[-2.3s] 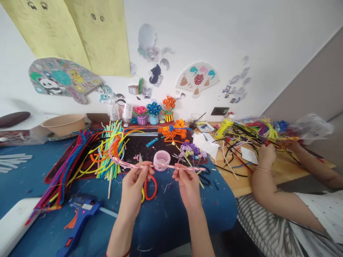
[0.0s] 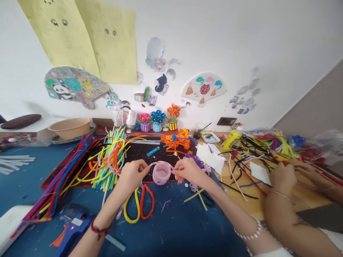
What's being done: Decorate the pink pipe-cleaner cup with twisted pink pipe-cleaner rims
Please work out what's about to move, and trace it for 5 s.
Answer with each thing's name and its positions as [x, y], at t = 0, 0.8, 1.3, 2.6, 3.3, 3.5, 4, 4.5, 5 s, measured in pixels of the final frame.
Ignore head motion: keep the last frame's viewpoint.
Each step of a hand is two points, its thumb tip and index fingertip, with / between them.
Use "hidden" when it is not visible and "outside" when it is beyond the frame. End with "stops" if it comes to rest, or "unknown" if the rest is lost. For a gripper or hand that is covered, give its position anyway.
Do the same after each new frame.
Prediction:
twisted pink pipe-cleaner strand: [155, 163] [155, 161] [154, 178] [167, 183] [170, 179] [171, 178] [167, 169] [169, 163] [167, 161]
left hand: [152, 167]/[147, 175] [152, 161]/[150, 166] [153, 177]/[150, 182] [163, 188]/[159, 187] [152, 181]/[157, 183] [156, 179]/[156, 182] [154, 171]/[146, 181] [156, 163]/[156, 167] [155, 162]/[155, 165]
right hand: [171, 172]/[176, 178] [177, 188]/[178, 186] [188, 174]/[193, 184] [179, 183]/[176, 183] [182, 184]/[179, 194] [185, 184]/[180, 192] [186, 184]/[182, 193] [172, 175]/[174, 189] [179, 166]/[175, 162]

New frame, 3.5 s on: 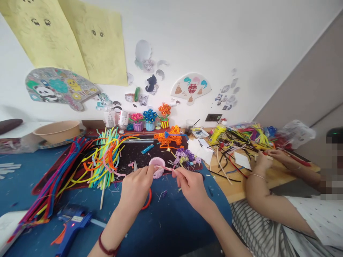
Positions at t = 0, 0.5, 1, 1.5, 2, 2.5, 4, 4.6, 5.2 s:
twisted pink pipe-cleaner strand: [165, 168] [161, 162] [163, 158] [161, 155] [162, 160] [163, 166] [164, 169] stops
left hand: [151, 170]/[152, 174] [149, 164]/[142, 174] [150, 158]/[151, 162] [150, 157]/[150, 160] [161, 161]/[162, 162] [157, 164]/[158, 169] [151, 158]/[151, 159] [146, 162]/[151, 156] [152, 161]/[152, 160]
right hand: [177, 172]/[174, 180] [178, 172]/[175, 181] [166, 168]/[169, 180] [172, 159]/[168, 156] [167, 165]/[163, 159] [167, 172]/[163, 171] [164, 160]/[166, 168] [163, 160]/[170, 167] [163, 158]/[161, 157]

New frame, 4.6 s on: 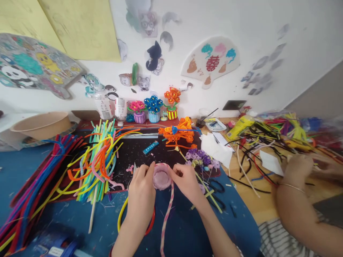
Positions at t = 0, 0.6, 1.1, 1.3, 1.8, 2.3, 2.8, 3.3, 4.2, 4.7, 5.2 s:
twisted pink pipe-cleaner strand: [173, 185] [173, 186] [185, 205] [181, 200] [162, 189] [162, 183] [162, 181] [161, 184] [159, 182] [160, 186] [161, 193]
left hand: [146, 174]/[154, 163] [154, 172]/[154, 169] [171, 213]/[179, 212] [175, 216]/[173, 203] [139, 192]/[147, 197] [144, 178]/[149, 183] [156, 178]/[157, 165] [152, 180]/[158, 161] [153, 179]/[151, 171] [155, 182]/[156, 172] [157, 184]/[158, 177]
right hand: [169, 168]/[178, 180] [169, 168]/[167, 163] [186, 172]/[186, 158] [187, 171]/[189, 156] [175, 176]/[171, 163] [171, 174]/[168, 171] [171, 169]/[168, 162] [171, 176]/[165, 169] [166, 175]/[160, 168] [159, 175]/[157, 168] [159, 178]/[159, 174]

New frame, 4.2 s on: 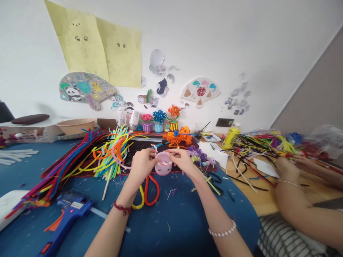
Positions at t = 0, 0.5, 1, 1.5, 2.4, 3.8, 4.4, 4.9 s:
left hand: [159, 159]/[157, 155] [161, 157]/[161, 154] [163, 157]/[163, 156] stops
right hand: [170, 158]/[164, 153] [164, 153]/[162, 153] [164, 155]/[164, 155] [165, 154]/[165, 155] [169, 152]/[168, 153] stops

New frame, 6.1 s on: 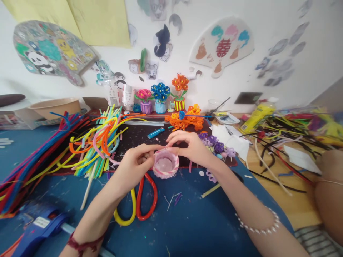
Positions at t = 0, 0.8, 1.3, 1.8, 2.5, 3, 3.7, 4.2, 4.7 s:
twisted pink pipe-cleaner strand: [166, 174] [166, 174] [167, 176] [165, 178] outside hidden hidden hidden hidden
scissors with red and yellow handles: [137, 187] [137, 187] [137, 187] [137, 187] [137, 187] [137, 187] [134, 183] [120, 226] [135, 249]
left hand: [158, 157]/[165, 150] [159, 157]/[166, 151] [163, 152]/[165, 153] [163, 151]/[167, 154] [144, 177]/[148, 166] unknown
right hand: [167, 150]/[167, 151] [167, 153]/[170, 150] [165, 152]/[168, 152] [166, 153]/[166, 148] [147, 181]/[144, 165] unknown

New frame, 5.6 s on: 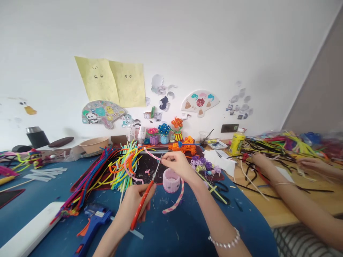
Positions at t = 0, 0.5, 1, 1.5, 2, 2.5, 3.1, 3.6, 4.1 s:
twisted pink pipe-cleaner strand: [182, 181] [179, 178] [179, 173] [178, 180] [176, 181] [177, 179] [176, 180] [172, 177] [173, 176]
scissors with red and yellow handles: [150, 187] [150, 175] [151, 182] [148, 188] [148, 188] [148, 188] [148, 188] hidden hidden
left hand: [161, 186]/[151, 204] [159, 173]/[154, 191] [151, 185]/[147, 189] [165, 174]/[158, 177] [162, 166]/[157, 165] [165, 160]/[164, 156] [162, 163]/[172, 158] [163, 162]/[171, 161] [167, 163]/[173, 164]
right hand: [162, 162]/[162, 166] [158, 157]/[160, 159] [184, 141]/[182, 144] [197, 156]/[195, 156] [193, 160]/[189, 157] [185, 157]/[182, 155] [182, 165]/[180, 171] [178, 167]/[180, 175] [178, 167]/[182, 177]

